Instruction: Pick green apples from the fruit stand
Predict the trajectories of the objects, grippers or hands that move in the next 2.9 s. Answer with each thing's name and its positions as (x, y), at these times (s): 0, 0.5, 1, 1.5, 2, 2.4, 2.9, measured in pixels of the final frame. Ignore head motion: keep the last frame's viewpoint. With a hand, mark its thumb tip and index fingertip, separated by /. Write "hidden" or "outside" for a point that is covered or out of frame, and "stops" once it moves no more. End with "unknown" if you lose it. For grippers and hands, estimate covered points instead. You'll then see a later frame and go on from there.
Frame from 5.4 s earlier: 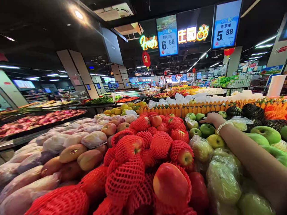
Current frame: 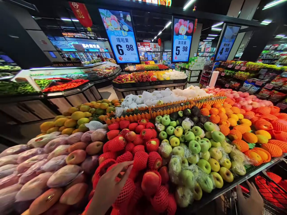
yellow-green apple: (178, 131) (178, 131) (178, 131) (178, 131) (177, 130) (163, 127) (164, 128)
green apple: (197, 131) (197, 131) (193, 122) (202, 144) stops
left hand: (132, 167)/(133, 164) (113, 180)/(115, 175) unknown

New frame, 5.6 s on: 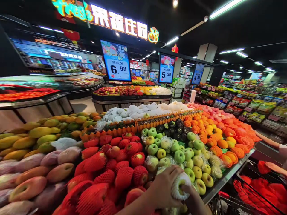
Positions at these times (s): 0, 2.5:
white foam fruit net: (179, 186) (135, 180)
left hand: (178, 206)/(184, 170) (119, 188)/(132, 165)

